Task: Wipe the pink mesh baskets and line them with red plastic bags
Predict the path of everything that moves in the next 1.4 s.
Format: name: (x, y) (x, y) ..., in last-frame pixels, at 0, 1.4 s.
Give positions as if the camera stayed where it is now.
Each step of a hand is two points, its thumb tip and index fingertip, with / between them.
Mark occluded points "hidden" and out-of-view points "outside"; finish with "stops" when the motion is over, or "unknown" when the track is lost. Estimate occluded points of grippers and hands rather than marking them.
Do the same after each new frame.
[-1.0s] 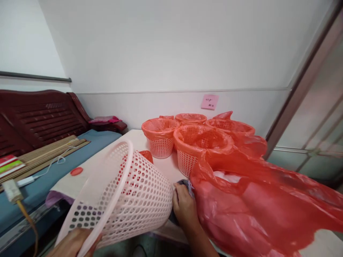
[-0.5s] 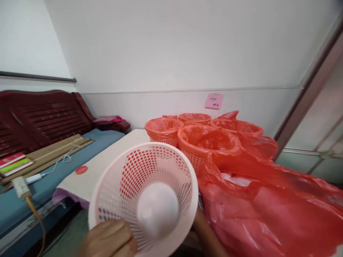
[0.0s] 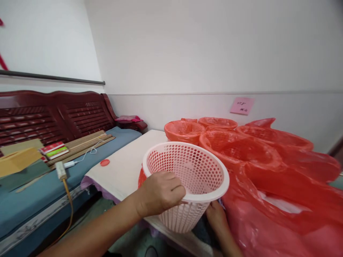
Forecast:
red plastic bag: (143, 178) (147, 184)
left hand: (187, 201)/(176, 197) (147, 181)/(145, 182)

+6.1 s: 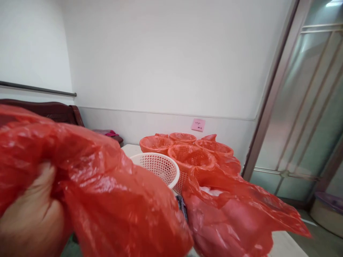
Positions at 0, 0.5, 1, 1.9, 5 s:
pink mesh basket: (158, 171) (158, 171) (158, 171) (158, 171) (133, 217)
red plastic bag: hidden (136, 160) (154, 171) (145, 181) (138, 233)

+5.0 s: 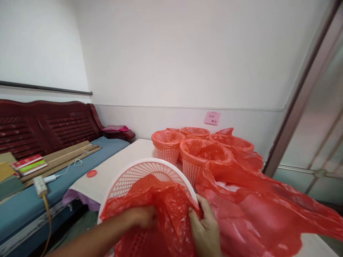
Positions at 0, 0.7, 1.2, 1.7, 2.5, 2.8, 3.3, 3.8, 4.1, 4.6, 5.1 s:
pink mesh basket: (149, 203) (149, 206) (152, 205) (155, 204) (156, 204) (153, 209) (158, 207) (164, 207) (169, 211) (169, 212) (172, 211)
red plastic bag: (155, 218) (157, 213) (162, 213) (166, 216) (163, 218) (158, 216) (168, 208) (175, 209) (178, 212) (179, 210) (186, 209)
right hand: (191, 207)/(190, 196) (191, 210)/(188, 199) (193, 203)/(191, 195) (195, 198)/(193, 196) (197, 200)/(194, 196) (194, 202)/(191, 197) (200, 198)/(198, 196) (208, 189)/(211, 179) (191, 181)/(187, 175) (203, 177)/(202, 176) (205, 169)/(204, 171)

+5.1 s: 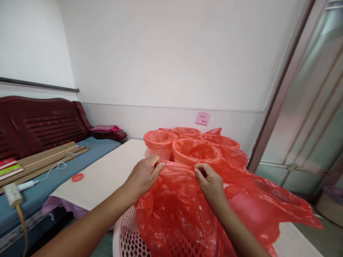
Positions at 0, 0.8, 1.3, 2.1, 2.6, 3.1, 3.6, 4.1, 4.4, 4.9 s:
pink mesh basket: (163, 214) (162, 213) (159, 214) (156, 211) (153, 208) (153, 206) (153, 208) (153, 208) stops
red plastic bag: (178, 211) (175, 210) (173, 210) (164, 206) (153, 204) (157, 202) (163, 203) (157, 204) (152, 206) (151, 204)
left hand: (164, 163)/(156, 170) (162, 158)/(157, 161) (154, 154)/(150, 160) (140, 183)/(140, 182) (123, 175)/(123, 177) (127, 167)/(131, 168) (139, 171)/(144, 169) (137, 173)/(136, 171) (139, 165)/(139, 166) (134, 161)/(132, 165)
right hand: (195, 168)/(195, 170) (190, 173)/(188, 171) (186, 174)/(187, 179) (187, 174)/(187, 177) (187, 176)/(187, 177) (183, 175)/(183, 177) (183, 177)/(183, 179) (183, 177)/(182, 180) stops

